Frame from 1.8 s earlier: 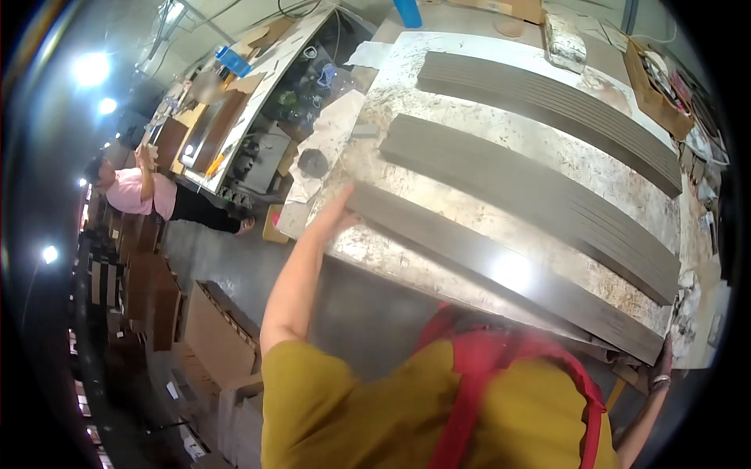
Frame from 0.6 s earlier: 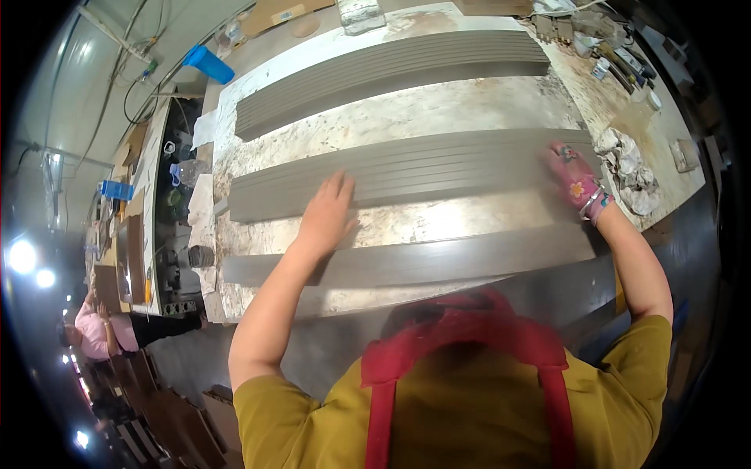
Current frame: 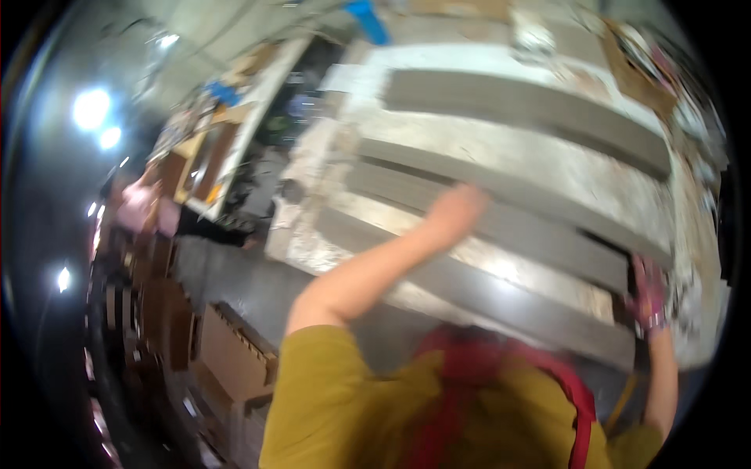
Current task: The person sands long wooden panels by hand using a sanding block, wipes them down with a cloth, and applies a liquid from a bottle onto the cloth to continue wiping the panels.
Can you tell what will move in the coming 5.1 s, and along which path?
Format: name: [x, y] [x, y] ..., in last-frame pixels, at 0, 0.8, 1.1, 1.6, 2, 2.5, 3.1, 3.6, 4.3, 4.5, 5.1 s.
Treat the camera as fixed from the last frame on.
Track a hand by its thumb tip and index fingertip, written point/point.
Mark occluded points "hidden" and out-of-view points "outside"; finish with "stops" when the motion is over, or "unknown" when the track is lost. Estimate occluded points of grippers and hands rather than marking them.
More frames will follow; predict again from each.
stack of long grey wooden panels: [499, 225] [492, 221] [493, 221] [461, 195] [467, 275] [462, 276] [454, 280] [461, 276] [462, 270] [474, 280] [458, 283]
left hand: [467, 228]/[482, 199] [488, 236]/[503, 203] [499, 244]/[503, 200] [500, 244]/[496, 188] [483, 302]/[479, 278] [482, 307]/[491, 278] [458, 312]/[492, 268] [444, 299]/[486, 265] [276, 193]/[272, 185] [285, 188]/[274, 175] [500, 205]/[504, 170]
right hand: [627, 299]/[636, 255] [619, 303]/[629, 253] [594, 282]/[603, 235] [631, 302]/[638, 232] [602, 352]/[599, 303] [597, 356]/[592, 311] [585, 358]/[600, 295] [596, 353]/[604, 291] [591, 357]/[600, 297] [590, 361]/[605, 296] [572, 236]/[576, 189]

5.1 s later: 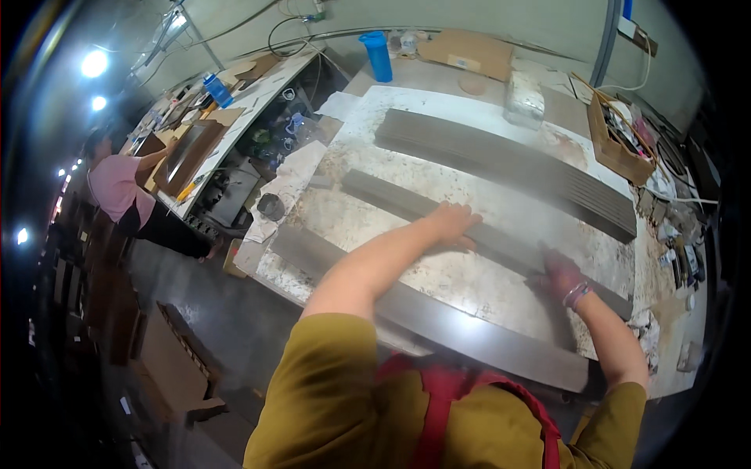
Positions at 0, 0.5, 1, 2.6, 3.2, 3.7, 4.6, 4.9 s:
stack of long grey wooden panels: [493, 240] [442, 205] [438, 298] [408, 276] [400, 268] [392, 261] [394, 266] [460, 290]
left hand: [471, 252]/[479, 220] [488, 246]/[477, 208] [459, 326]/[468, 286] [280, 196]/[300, 194] [265, 204]/[301, 200] [278, 225]/[305, 218] [288, 206]/[307, 198] [259, 202]/[280, 193]
right hand: [536, 284]/[544, 243] [572, 300]/[576, 240] [560, 370]/[549, 327] [532, 382]/[550, 314] [540, 380]/[555, 313] [485, 369]/[494, 296] [477, 356]/[490, 295] [500, 357]/[531, 297]

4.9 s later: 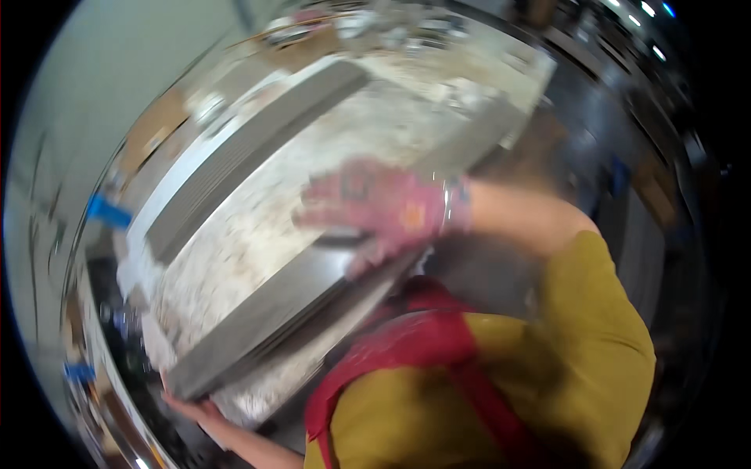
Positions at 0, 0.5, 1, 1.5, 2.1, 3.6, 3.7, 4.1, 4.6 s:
stack of long grey wooden panels: [329, 260] [385, 214] [427, 194] [421, 195] [450, 189] [301, 277] [322, 246] [309, 268] [388, 236]
left hand: [161, 388]/[163, 366] [208, 276]/[196, 226] [431, 173]/[411, 185] [427, 153]/[425, 189] [455, 165]/[436, 171] [158, 386]/[170, 356] [177, 370]/[185, 349] [193, 371]/[196, 357] [170, 373]/[173, 357]
right hand: [365, 259]/[321, 203] [537, 125]/[517, 124] [505, 136]/[492, 129] [500, 154]/[490, 149] [517, 143]/[507, 133] [537, 110]/[532, 104] [544, 126]/[544, 117] [522, 154]/[518, 144] [526, 126]/[512, 126]

